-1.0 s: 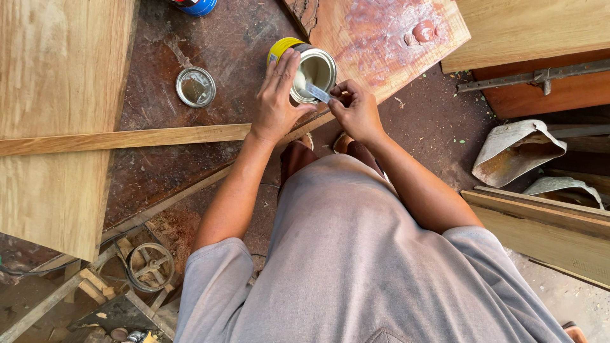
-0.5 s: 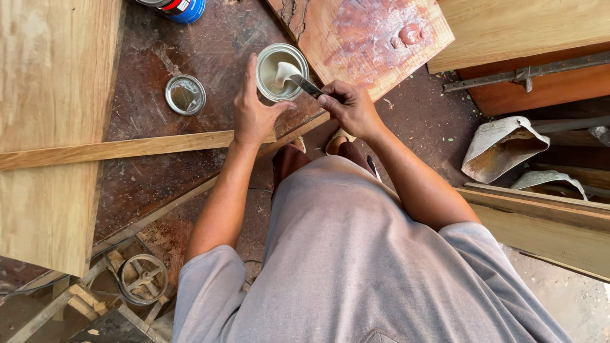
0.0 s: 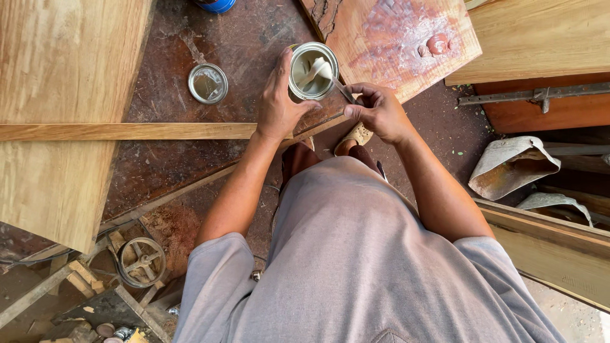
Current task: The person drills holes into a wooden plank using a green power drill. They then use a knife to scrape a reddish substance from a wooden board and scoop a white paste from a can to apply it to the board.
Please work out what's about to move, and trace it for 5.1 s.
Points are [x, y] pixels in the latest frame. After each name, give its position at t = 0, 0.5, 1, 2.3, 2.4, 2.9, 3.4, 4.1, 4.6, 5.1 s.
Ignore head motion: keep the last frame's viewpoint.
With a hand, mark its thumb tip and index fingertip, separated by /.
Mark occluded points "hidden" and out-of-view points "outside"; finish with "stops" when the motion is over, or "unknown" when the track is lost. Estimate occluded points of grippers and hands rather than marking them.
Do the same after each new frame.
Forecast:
yellow-labelled epoxy can: [312, 71] [310, 71] [300, 66] [324, 55] [324, 55] [332, 33] [342, 25] [309, 2] stops
round metal can lid: [208, 84] [208, 84] [208, 84] [254, 42] [270, 32] [333, 30] [333, 19] outside stops
metal putty knife: [343, 91] [327, 91] [328, 88] [344, 82] [349, 80] [477, 65] [508, 45] [515, 45] [516, 40] [532, 31]
left hand: [323, 108]/[287, 51] [323, 109]/[283, 51] [315, 101]/[267, 50] [251, 56]/[231, 33] [264, 50]/[247, 28] [329, 70]/[318, 26] [348, 55]/outside [411, 60]/outside [412, 64]/outside [413, 61]/outside
right hand: [346, 107]/[343, 93] [335, 104]/[332, 99] [337, 98]/[325, 100] [353, 95]/[346, 89] [359, 95]/[351, 87] [473, 83]/[473, 69] [509, 68]/[508, 54] [525, 64]/[516, 44] [513, 70]/[505, 53] [530, 55]/[517, 38]

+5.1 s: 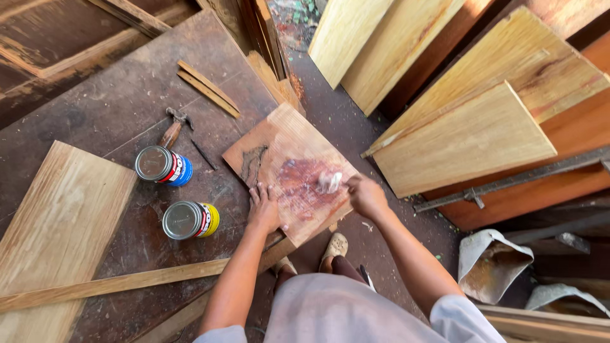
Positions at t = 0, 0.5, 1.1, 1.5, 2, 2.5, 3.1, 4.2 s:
metal putty knife: [344, 185] [330, 203] [337, 197] [341, 183] [337, 184] [331, 199] [333, 206] [346, 205]
left hand: [287, 226]/[268, 185] [285, 227]/[266, 186] [285, 227]/[266, 185] [285, 228]/[266, 188] [286, 229]/[264, 187] [283, 225]/[263, 184] [287, 232]/[266, 189] [289, 242]/[268, 200]
right hand: [352, 198]/[340, 190] [348, 206]/[334, 199] [349, 202]/[332, 198] [346, 198]/[336, 193] [345, 198]/[332, 192] [348, 203]/[333, 196] [352, 208]/[336, 204] [354, 212]/[343, 207]

